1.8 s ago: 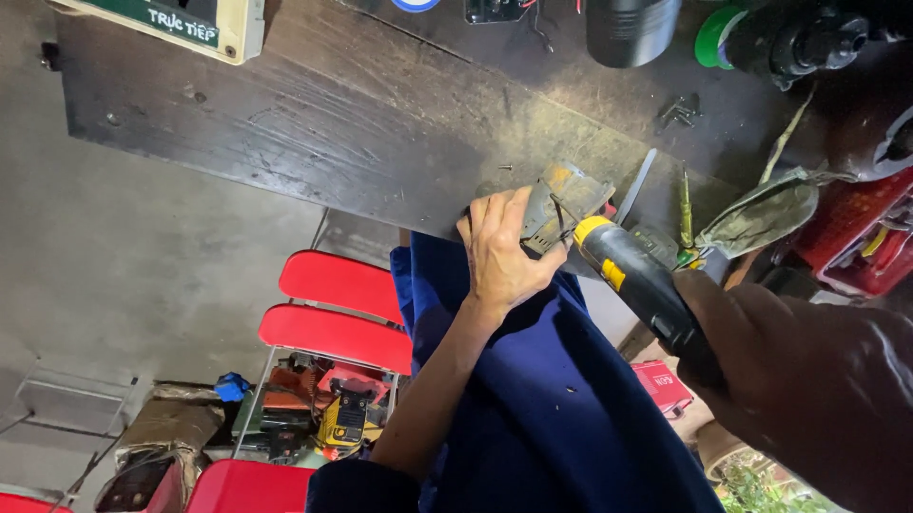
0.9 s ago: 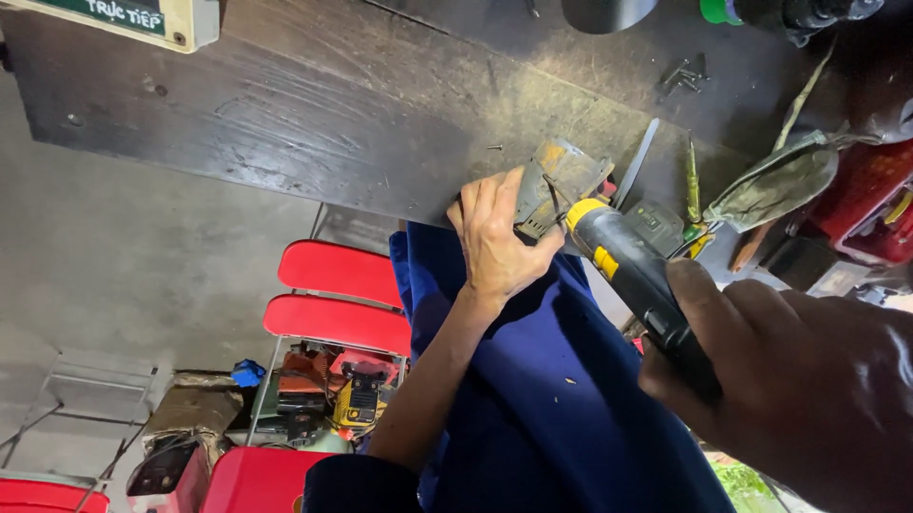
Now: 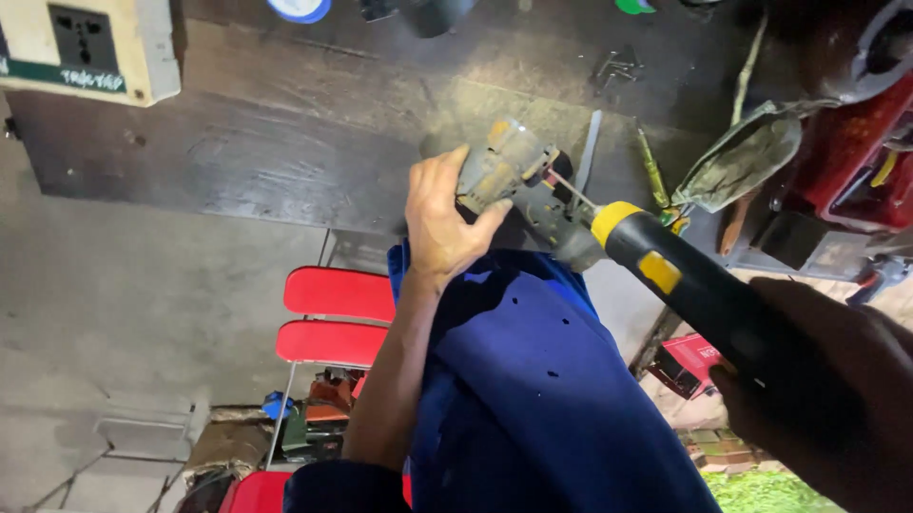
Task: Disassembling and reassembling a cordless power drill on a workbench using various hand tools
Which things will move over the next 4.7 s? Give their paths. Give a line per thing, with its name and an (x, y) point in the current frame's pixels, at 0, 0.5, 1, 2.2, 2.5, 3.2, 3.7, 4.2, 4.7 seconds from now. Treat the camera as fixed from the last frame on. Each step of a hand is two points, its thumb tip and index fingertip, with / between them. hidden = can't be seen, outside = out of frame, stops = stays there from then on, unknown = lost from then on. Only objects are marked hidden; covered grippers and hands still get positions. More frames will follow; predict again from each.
black and yellow electric screwdriver: (685, 285) (649, 281) (633, 271) (568, 262) (576, 262) (721, 288) (659, 228) (692, 228) (711, 209)
worn yellow and gray cordless drill: (525, 185) (528, 181) (526, 177) (518, 174) stops
left hand: (507, 205)/(467, 150) (504, 215)/(465, 147) (503, 217)/(462, 150) (495, 216)/(460, 151) (459, 219)/(439, 152) (402, 169)/(400, 162) (443, 199)/(448, 190) (449, 146)/(444, 135) (392, 154)/(396, 143)
right hand: (673, 382)/(682, 294) (674, 345)/(694, 285) (663, 330)/(676, 270) (576, 353)/(616, 265) (574, 349)/(615, 249) (753, 360)/(784, 291) (661, 259)/(664, 238) (693, 262)/(680, 212) (681, 261)/(667, 203)

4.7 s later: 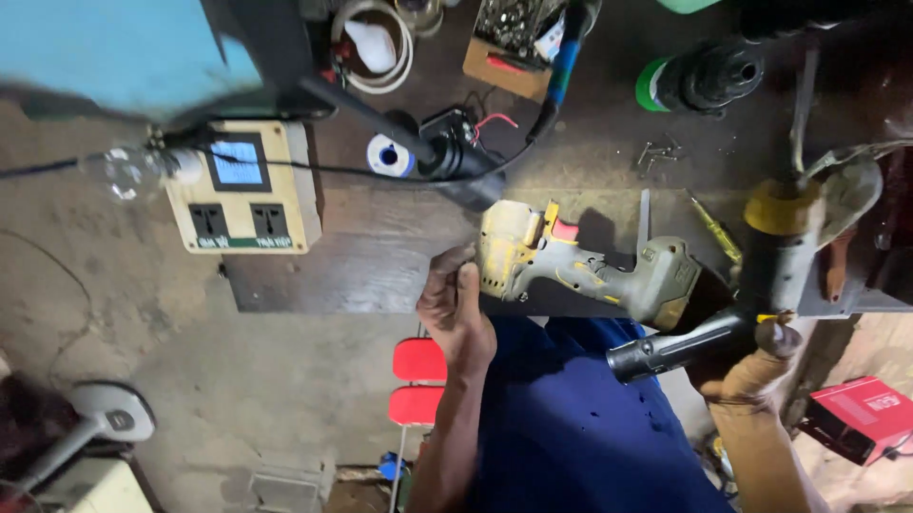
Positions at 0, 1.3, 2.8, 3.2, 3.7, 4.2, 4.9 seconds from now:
black and yellow electric screwdriver: (773, 274) (700, 294) (711, 307) (682, 338) (649, 349) (638, 347) (619, 353)
worn yellow and gray cordless drill: (559, 265) (559, 265) (559, 265) (559, 265) (543, 241) stops
left hand: (468, 267)/(470, 257) (460, 213)/(466, 195) (537, 244)/(542, 242) (544, 282)/(544, 262) (550, 250)/(553, 264) (543, 254)/(554, 243) (543, 254)/(557, 241)
right hand: (748, 328)/(729, 269) (695, 342)/(680, 293) (705, 344)/(700, 307) (682, 396)/(716, 358) (670, 415)/(694, 361) (661, 412)/(685, 360) (645, 412)/(654, 360)

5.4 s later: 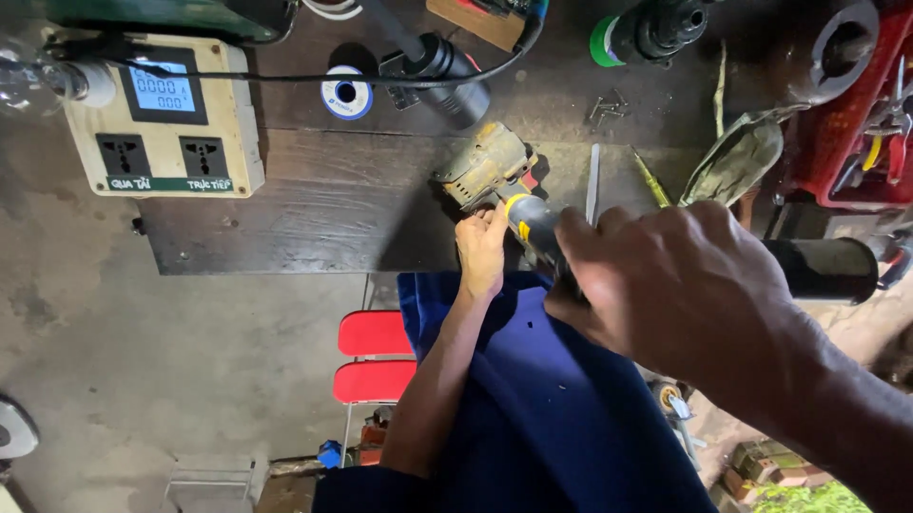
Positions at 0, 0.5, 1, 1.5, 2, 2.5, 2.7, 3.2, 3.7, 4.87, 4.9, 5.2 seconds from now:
black and yellow electric screwdriver: (545, 239) (533, 233) (532, 229) (775, 294) (767, 285) (805, 275) (813, 267) (753, 263) (717, 283) (661, 283) (660, 283) (651, 278)
left hand: (506, 202)/(487, 241) (508, 203)/(492, 240) (511, 200)/(518, 219) (512, 206)/(488, 242) (625, 165)/(624, 176) (598, 140)/(602, 129) (656, 178)/(651, 169) (519, 259)/(516, 256) (509, 234)/(505, 233) (521, 232)/(514, 225) stops
right hand: (555, 300)/(580, 235) (555, 308)/(566, 229) (546, 287)/(573, 228) (817, 358)/(839, 288) (785, 330)/(803, 294) (826, 317)/(828, 284) (843, 304)/(842, 269) (785, 305)/(786, 260) (756, 327)/(759, 279) (696, 326)/(701, 274) (694, 325)/(697, 274) (690, 328)/(693, 268)

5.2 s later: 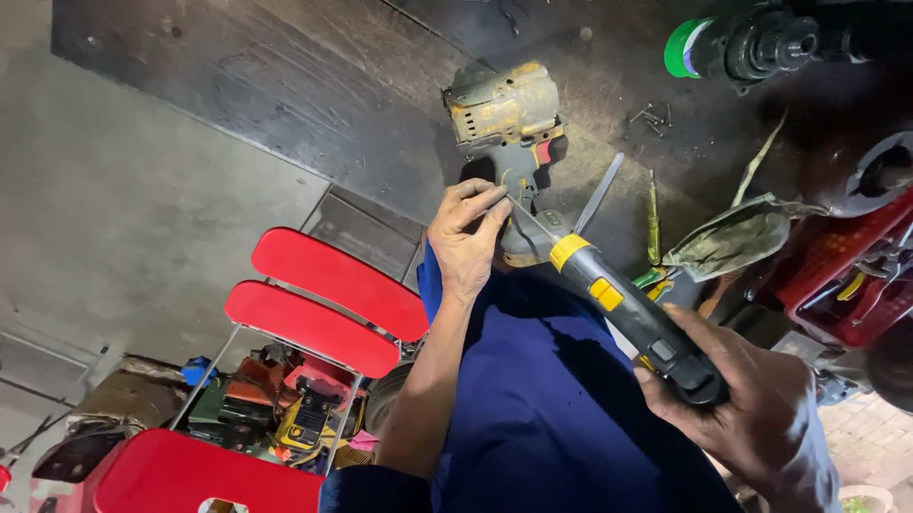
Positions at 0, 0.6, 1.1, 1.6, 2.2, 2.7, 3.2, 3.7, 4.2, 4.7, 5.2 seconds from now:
black and yellow electric screwdriver: (625, 306) (577, 297) (564, 273) (546, 273) (556, 264) (550, 266) (656, 329) (706, 405) (730, 393) (717, 388) (696, 375)
left hand: (508, 202)/(502, 191) (506, 203)/(502, 191) (511, 207)/(496, 175) (511, 206)/(506, 176) (513, 206)/(507, 174) (513, 204)/(507, 173) (516, 197)/(490, 171) (645, 138)/(659, 124) (622, 121)/(659, 113) (663, 113)/(660, 99) (551, 205)/(551, 195)
right hand: (641, 375)/(678, 311) (609, 387)/(611, 288) (596, 387)/(600, 259) (568, 385)/(574, 255) (597, 375)/(576, 332) (571, 363)/(585, 250) (665, 406)/(669, 367) (702, 448)/(751, 419) (725, 440)/(761, 413) (715, 436)/(749, 409) (697, 430)/(734, 396)

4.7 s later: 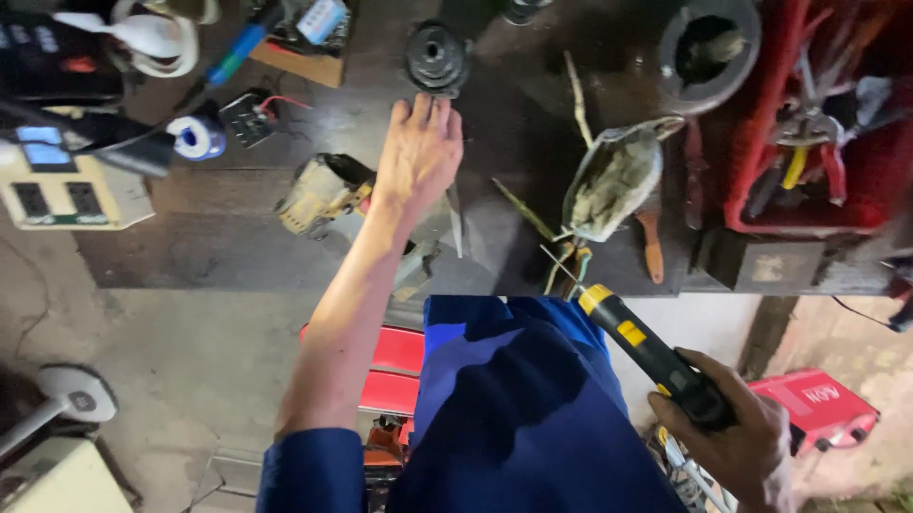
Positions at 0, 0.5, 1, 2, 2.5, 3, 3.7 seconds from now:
black and yellow electric screwdriver: (645, 348) (618, 341) (575, 340) (543, 330) (555, 332) (564, 334) (473, 331)
left hand: (447, 131)/(444, 120) (364, 257)/(362, 249) (373, 246)/(372, 242) (357, 248)/(352, 257) (364, 236)/(361, 244) (366, 239)/(357, 261) (377, 246)/(342, 237)
right hand: (657, 400)/(687, 359) (635, 399)/(661, 350) (594, 397)/(613, 345) (563, 395)/(582, 329) (571, 393)/(594, 332) (579, 395)/(601, 335) (498, 384)/(502, 324)

